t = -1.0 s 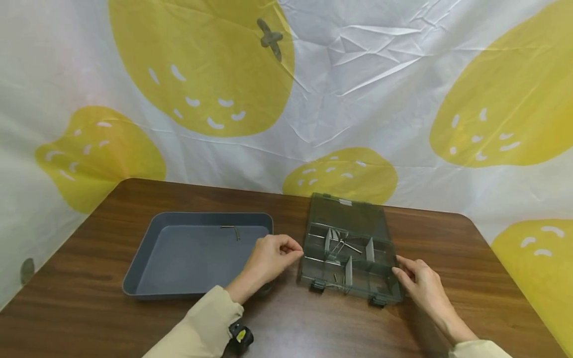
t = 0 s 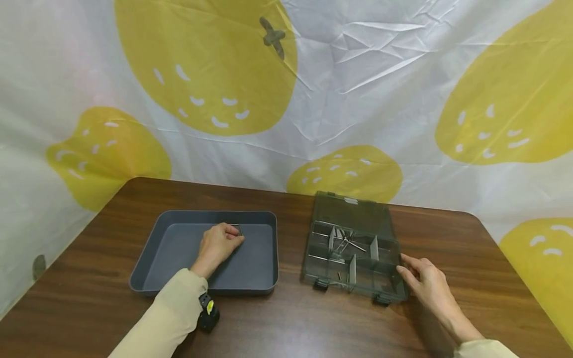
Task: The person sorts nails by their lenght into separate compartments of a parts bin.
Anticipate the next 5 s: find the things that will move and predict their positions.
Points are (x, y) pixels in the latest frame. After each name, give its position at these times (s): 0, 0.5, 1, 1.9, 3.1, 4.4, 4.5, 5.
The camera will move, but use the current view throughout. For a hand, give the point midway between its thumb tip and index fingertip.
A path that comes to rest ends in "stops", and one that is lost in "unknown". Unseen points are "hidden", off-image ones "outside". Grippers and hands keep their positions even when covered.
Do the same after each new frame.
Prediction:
short brass-colored nail: hidden hidden hidden (238, 245) (305, 236) (337, 265) (338, 266) (335, 274)
left hand: (247, 232) (249, 232) (249, 233) (247, 231) (301, 242) (334, 266) stops

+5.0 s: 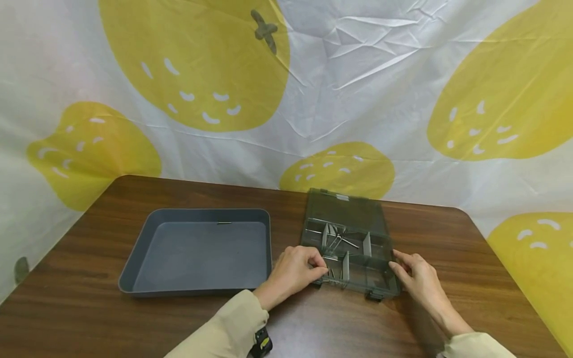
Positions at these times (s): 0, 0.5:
left hand: (327, 264) (300, 243)

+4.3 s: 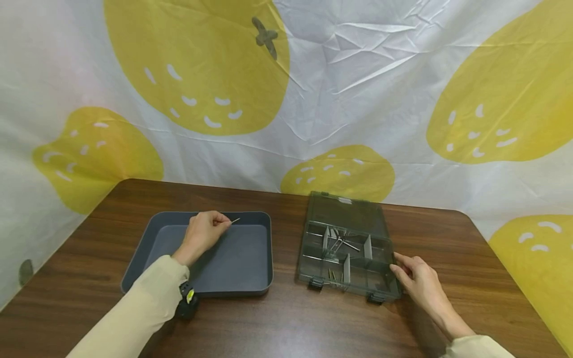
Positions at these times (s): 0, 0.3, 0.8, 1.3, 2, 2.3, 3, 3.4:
short brass-colored nail: (235, 221) (251, 219) (294, 239) (316, 253) (335, 267) (335, 271) hidden hidden
left hand: (237, 220) (252, 220) (290, 236) (313, 249) (330, 262) (331, 265) (327, 259) unknown

